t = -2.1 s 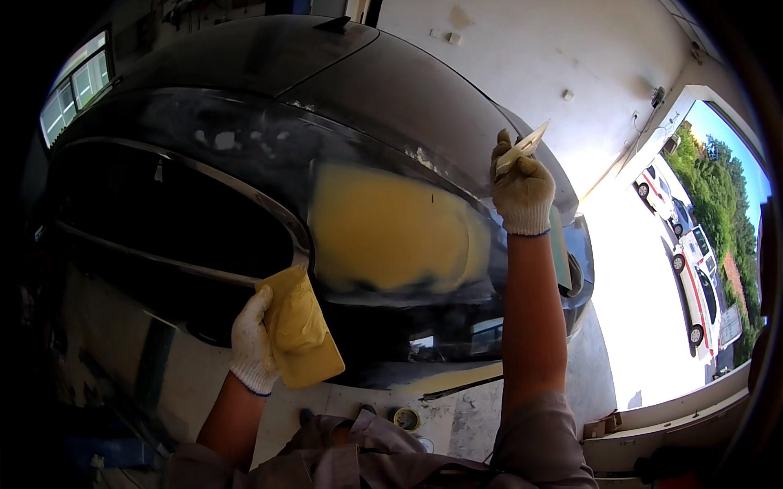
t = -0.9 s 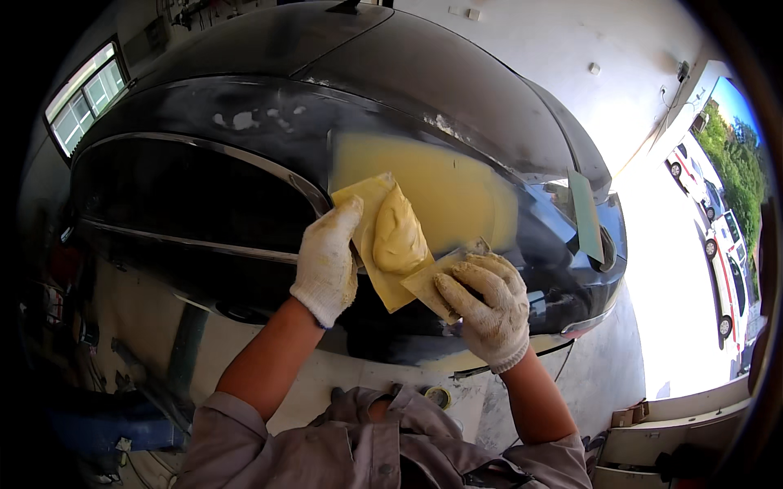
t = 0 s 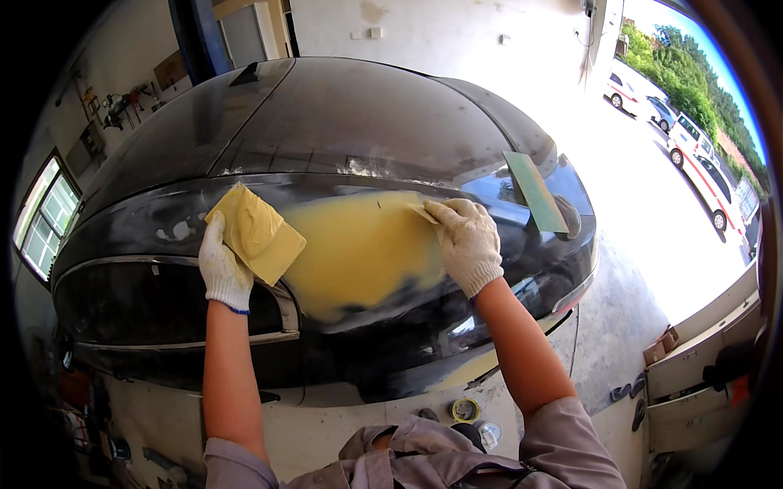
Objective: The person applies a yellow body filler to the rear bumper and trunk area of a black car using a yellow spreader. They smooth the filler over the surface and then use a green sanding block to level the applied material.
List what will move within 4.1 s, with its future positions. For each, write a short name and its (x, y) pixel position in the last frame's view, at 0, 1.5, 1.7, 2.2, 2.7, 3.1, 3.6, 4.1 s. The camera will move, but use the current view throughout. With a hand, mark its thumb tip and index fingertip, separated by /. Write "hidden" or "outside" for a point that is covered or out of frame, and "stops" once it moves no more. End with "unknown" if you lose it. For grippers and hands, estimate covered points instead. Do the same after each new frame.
yellow rectangular filler palette: (257, 235) (264, 235) (265, 236) (289, 243) (347, 255) (244, 207) stops
small filler-coated spreader: (425, 211) (395, 203) (405, 239) (414, 301) (362, 314) (352, 208) (359, 225) (371, 300)
left hand: (217, 214)/(233, 201) (223, 211)/(242, 200) (223, 212)/(241, 200) (245, 219)/(265, 208) (311, 237)/(328, 235) (204, 185)/(218, 178) stops
right hand: (443, 222)/(432, 203) (410, 222)/(399, 200) (417, 260)/(397, 233) (423, 320)/(406, 298) (390, 332)/(357, 317) (383, 226)/(360, 204) (384, 243)/(361, 219) (389, 316)/(364, 294)

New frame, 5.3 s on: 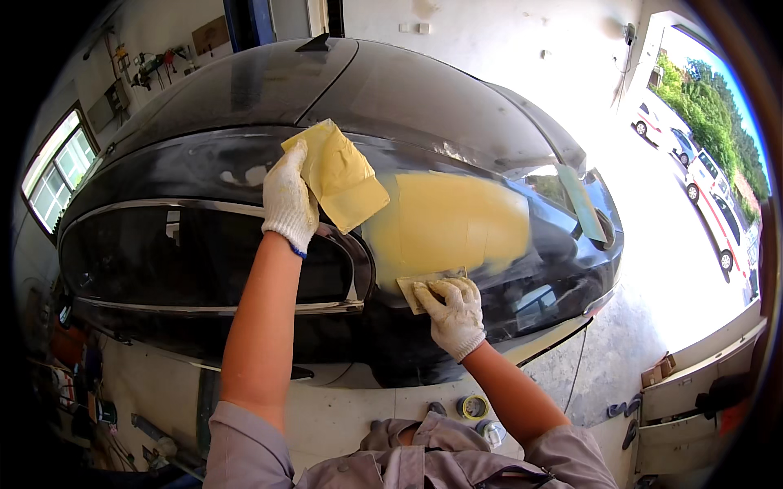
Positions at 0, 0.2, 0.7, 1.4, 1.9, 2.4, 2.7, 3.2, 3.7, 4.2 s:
yellow rectangular filler palette: (336, 175) (372, 214) (379, 230) (292, 394) (306, 393) (310, 398) (309, 401) (304, 392) (311, 398) (333, 387)
small filler-coated spreader: (425, 290) (445, 279) (435, 295) (403, 187) (418, 263) (403, 188) (397, 211) (419, 286) (449, 241) (456, 278)
left hand: (297, 143)/(313, 140) (336, 180)/(352, 179) (336, 202)/(354, 201) (259, 380)/(272, 369) (271, 382)/(283, 370) (277, 384)/(290, 373) (275, 388)/(290, 375) (270, 380)/(284, 370) (278, 382)/(293, 372) (296, 367)/(313, 357)
right hand: (438, 305)/(419, 286) (461, 300)/(445, 277) (455, 302)/(434, 286) (427, 206)/(401, 181) (424, 289)/(399, 265) (425, 211)/(397, 186) (418, 236)/(390, 210) (438, 296)/(411, 276) (451, 264)/(433, 240) (473, 291)/(454, 268)

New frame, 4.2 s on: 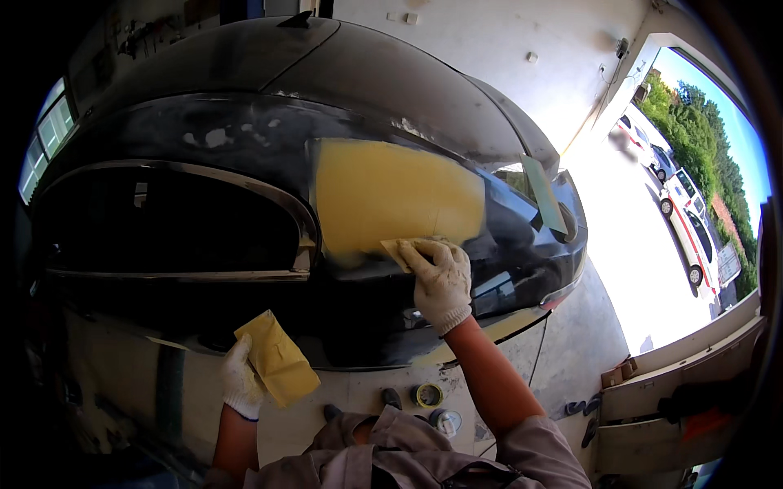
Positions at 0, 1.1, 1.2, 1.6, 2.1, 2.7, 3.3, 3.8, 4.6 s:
yellow rectangular filler palette: (279, 358) (331, 339) (365, 333) (402, 333) (421, 365) (435, 367) (426, 353) (443, 354) (376, 399)
small filler-coated spreader: (405, 252) (402, 301) (411, 319) (436, 357) (464, 356) (490, 338) (475, 390) (465, 388) (486, 359)
left hand: (243, 336)/(261, 327) (298, 314)/(323, 306) (329, 307)/(358, 299) (377, 302)/(412, 302) (407, 316)/(443, 323) (417, 326)/(445, 326) (398, 347)/(405, 331) (418, 356)/(424, 337) (376, 384)/(378, 383)
right hand: (423, 267)/(403, 241) (412, 320)/(401, 293) (405, 342)/(405, 313) (434, 384)/(437, 373) (459, 378)/(465, 360) (506, 353)/(500, 331) (490, 398)/(483, 384) (480, 398)/(471, 385) (490, 369)/(492, 357)

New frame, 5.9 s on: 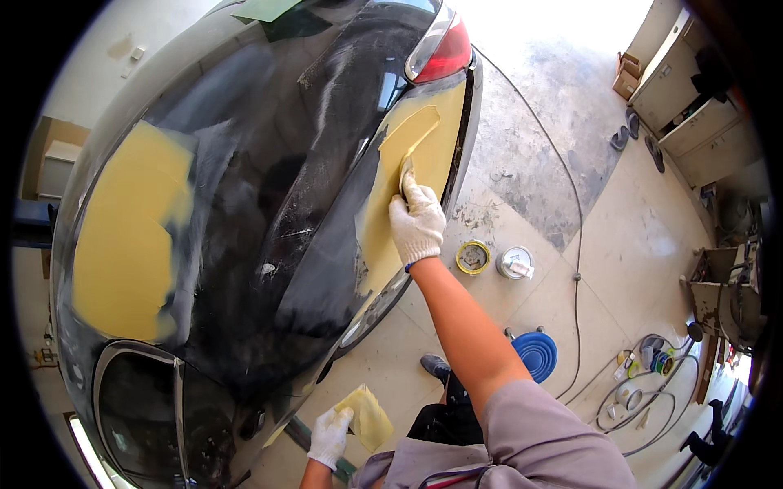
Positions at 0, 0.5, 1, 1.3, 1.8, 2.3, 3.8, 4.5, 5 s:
yellow rectangular filler palette: (366, 417) (366, 405) (393, 375) (381, 372) (419, 344) (393, 345) hidden hidden hidden
small filler-coated spreader: (406, 174) (409, 224) (451, 199) (443, 224) (428, 325) (457, 330) hidden hidden hidden
long green leveling board: (267, 9) (267, 9) hidden hidden hidden hidden (258, 5) (160, 209) (212, 249)
left hand: (348, 409)/(355, 406) (344, 397)/(350, 390) (358, 364)/(374, 349) (349, 366)/(364, 352) (391, 322)/(416, 307) (368, 352)/(379, 343) (358, 385)/(367, 377) (100, 218)/(100, 205) (89, 292)/(96, 298)
right hand: (400, 197)/(406, 175) (423, 249)/(423, 225) (456, 211)/(457, 193) (449, 237)/(450, 220) (446, 341)/(429, 326) (468, 331)/(464, 318) outside/(329, 17) (330, 225)/(315, 204) (393, 222)/(371, 206)

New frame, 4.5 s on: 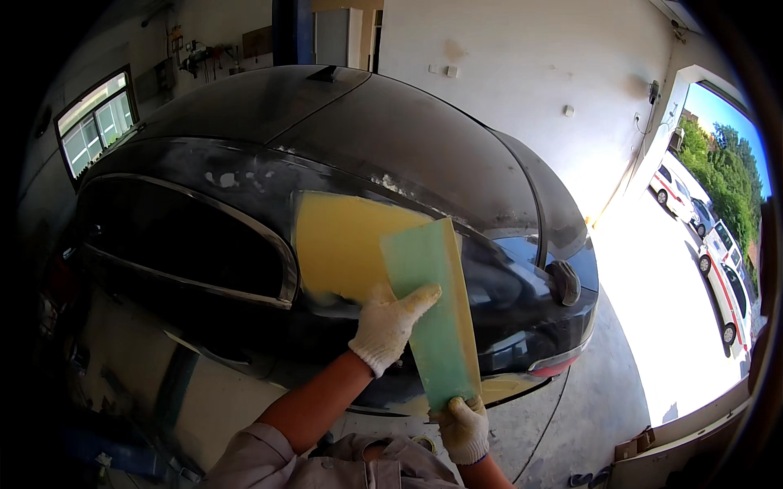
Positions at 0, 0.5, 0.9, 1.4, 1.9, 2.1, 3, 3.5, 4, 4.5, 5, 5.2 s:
long green leveling board: (434, 312) (429, 356) (349, 371) (335, 384) (355, 310) (382, 333) (375, 232) (368, 313) (375, 324) (370, 217) (364, 267) (364, 301)
left hand: (435, 292)/(428, 267) (387, 292)/(388, 302) (263, 368)/(287, 352) (312, 430)/(312, 419) (302, 365)/(307, 337) (347, 349)/(361, 324) (326, 231)/(351, 215) (324, 323)/(345, 308) (325, 338)/(346, 318) (324, 219)/(347, 203) (315, 274)/(341, 254) (321, 315)/(344, 295)
right hand: (459, 398)/(459, 382) (461, 413)/(463, 399) (417, 419)/(411, 407) (375, 376)/(347, 351) (379, 417)/(376, 395) (409, 359)/(397, 331) (399, 253)/(386, 222) (394, 331)/(375, 308) (405, 343)/(381, 317) (407, 241)/(389, 214) (405, 290)/(377, 262) (401, 320)/(378, 300)

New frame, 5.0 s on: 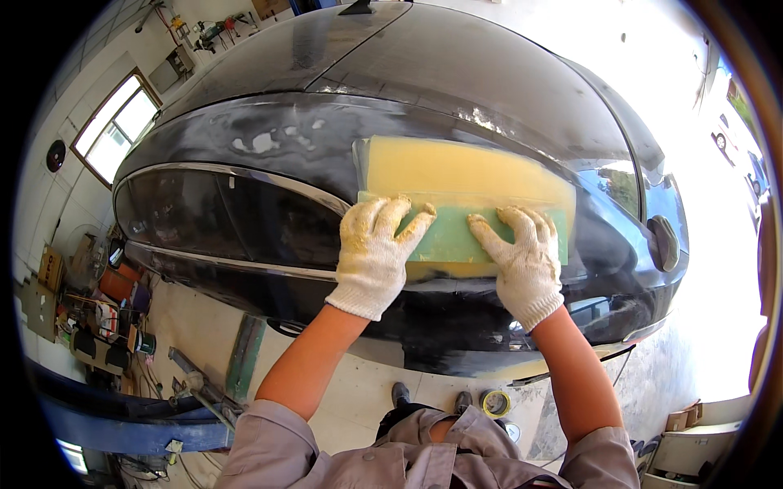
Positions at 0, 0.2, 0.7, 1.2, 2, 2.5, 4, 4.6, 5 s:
long green leveling board: (459, 231) (459, 272) (470, 210) (462, 214) (483, 316) (520, 216) (537, 172) (517, 245) (513, 302)
left hand: (396, 243)/(428, 217) (406, 288)/(434, 265) (408, 220)/(436, 191) (393, 228)/(428, 197) (412, 341)/(440, 311) (469, 219)/(495, 200) (493, 162)/(515, 155) (459, 252)/(493, 231) (451, 329)/(479, 303)
right hand: (510, 256)/(476, 223) (502, 291)/(477, 269) (527, 237)/(495, 203) (513, 242)/(482, 208) (511, 341)/(489, 312) (571, 248)/(549, 214) (580, 210)/(562, 181) (551, 274)/(531, 241) (540, 323)/(520, 301)

